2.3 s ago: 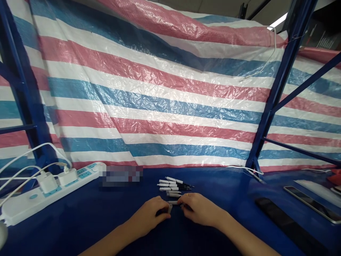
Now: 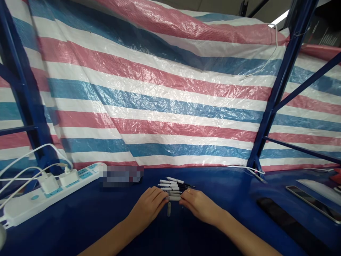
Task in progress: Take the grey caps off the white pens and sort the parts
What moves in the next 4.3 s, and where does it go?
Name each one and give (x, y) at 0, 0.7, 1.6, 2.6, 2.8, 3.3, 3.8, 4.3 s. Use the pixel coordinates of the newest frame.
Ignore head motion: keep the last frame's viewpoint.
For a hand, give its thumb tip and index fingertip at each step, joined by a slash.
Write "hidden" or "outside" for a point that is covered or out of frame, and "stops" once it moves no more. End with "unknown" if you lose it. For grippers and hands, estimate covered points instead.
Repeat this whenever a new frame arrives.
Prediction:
grey pen cap: (174, 198) (173, 200) (172, 197) (172, 197) (173, 198) (171, 195) (165, 192) (166, 199)
left hand: (166, 199)/(169, 198) (165, 200)/(162, 208) (164, 198)/(165, 204) (166, 198)/(165, 207) (166, 198)/(167, 204) (164, 197)/(168, 194) (165, 195)/(166, 198) (166, 205)/(165, 210)
right hand: (180, 202)/(183, 207) (178, 202)/(181, 206) (180, 194)/(177, 198) (185, 200)/(177, 201) (184, 200)/(177, 202) (184, 198)/(178, 201) (183, 203)/(182, 204) (183, 207)/(180, 205)

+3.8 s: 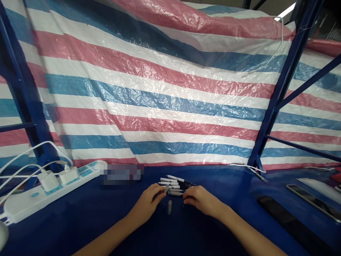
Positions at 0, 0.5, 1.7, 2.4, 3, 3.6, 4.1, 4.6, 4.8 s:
grey pen cap: (166, 190) (167, 197) (168, 200) (164, 205) (164, 203) (166, 199) (163, 194) (166, 196) (167, 198)
left hand: (165, 193)/(167, 196) (167, 203)/(166, 208) (168, 207)/(169, 209) (158, 207)/(169, 206) (161, 205)/(168, 203) (164, 201)/(168, 199) (164, 196)/(163, 194) (169, 200)/(168, 200) (170, 202)/(169, 203)
right hand: (184, 202)/(182, 203) (183, 206)/(181, 203) (184, 197)/(182, 195) (185, 191)/(185, 195) stops

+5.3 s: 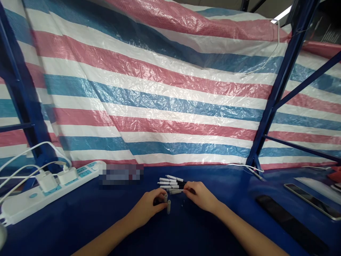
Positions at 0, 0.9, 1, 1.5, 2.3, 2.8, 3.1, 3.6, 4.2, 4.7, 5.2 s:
grey pen cap: (169, 207) (169, 207) (169, 207) (169, 207) (169, 207) (169, 207) (143, 243) (154, 236) (160, 228) (162, 210) (161, 205)
grey pen cap: (165, 198) (161, 207) (161, 207) (161, 207) (161, 207) (161, 207) (161, 207) (161, 207) (161, 207) (163, 205) (162, 202)
grey pen cap: (176, 191) (174, 196) (174, 195) (174, 190) (171, 199) (176, 189) (176, 189) (175, 190) stops
left hand: (168, 205)/(169, 200) (164, 199)/(168, 200) (165, 199)/(168, 199) (165, 196)/(169, 188) (166, 199)/(165, 204) (162, 215)/(154, 218) (135, 248)/(144, 238) (151, 234)/(159, 238) (160, 236)/(164, 235) (157, 213)/(157, 217) (159, 207)/(161, 204)
right hand: (185, 192)/(185, 194) (183, 198)/(182, 197) (182, 198)/(182, 197) (184, 192)/(183, 194) (179, 201)/(181, 206) (183, 193)/(182, 195) (184, 191)/(185, 193) (183, 194)/(184, 196) (182, 197)/(183, 198) stops

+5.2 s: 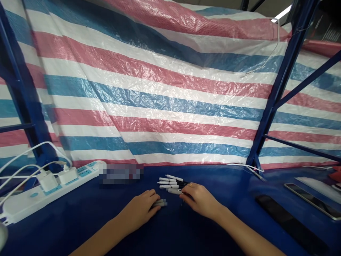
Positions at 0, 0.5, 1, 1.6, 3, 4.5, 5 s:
grey pen cap: (161, 201) (161, 193) stops
grey pen cap: (174, 191) (171, 210) (173, 216) (172, 215) (173, 212) (171, 212) (166, 204)
left hand: (158, 207)/(160, 204) (167, 218)/(166, 211) (169, 219)/(164, 224) (169, 218)/(164, 225) (170, 203)/(162, 225) (165, 216)/(165, 217) (160, 208)/(160, 209)
right hand: (182, 197)/(183, 198) (178, 213)/(179, 210) (177, 225)/(181, 218) (179, 219)/(178, 218) (187, 196)/(184, 196) (190, 201)/(180, 198) (185, 202)/(182, 202)

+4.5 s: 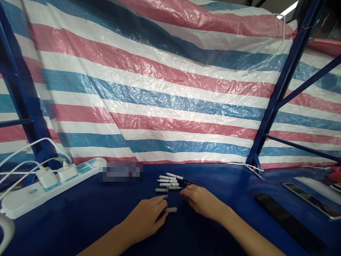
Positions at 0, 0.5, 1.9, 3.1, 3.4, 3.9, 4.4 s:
grey pen cap: (171, 210) (166, 201) (167, 201) (166, 197) stops
grey pen cap: (174, 188) (174, 188) (174, 188) (179, 189) (179, 188) (180, 188) (174, 198)
left hand: (165, 213)/(165, 215) (160, 205)/(160, 207) (164, 211)/(166, 214) (160, 199)/(162, 193) (161, 197)/(162, 188) (160, 197)/(156, 199) (168, 205)/(168, 197)
right hand: (190, 199)/(180, 196) (185, 200)/(182, 200) (191, 205)/(189, 204) (185, 190)/(185, 194) (187, 189)/(187, 193) (189, 189)/(189, 193) (184, 197)/(183, 200)

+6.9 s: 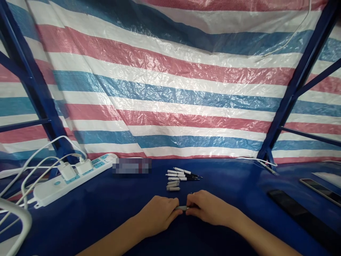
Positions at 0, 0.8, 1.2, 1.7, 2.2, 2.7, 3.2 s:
grey pen cap: (182, 208) (182, 206) (182, 205) (182, 204) (179, 197) (175, 196) (176, 195)
left hand: (180, 209)/(175, 213) (178, 206)/(174, 211) (178, 205)/(173, 211) (179, 200)/(173, 216) (177, 195)/(172, 205) (171, 199)/(176, 193) (170, 196)/(173, 195)
right hand: (187, 211)/(190, 212) (187, 206)/(191, 212) (186, 207)/(189, 210) (189, 205)/(188, 206) (198, 189)/(197, 191) (202, 201)/(198, 199) (200, 204)/(196, 196)

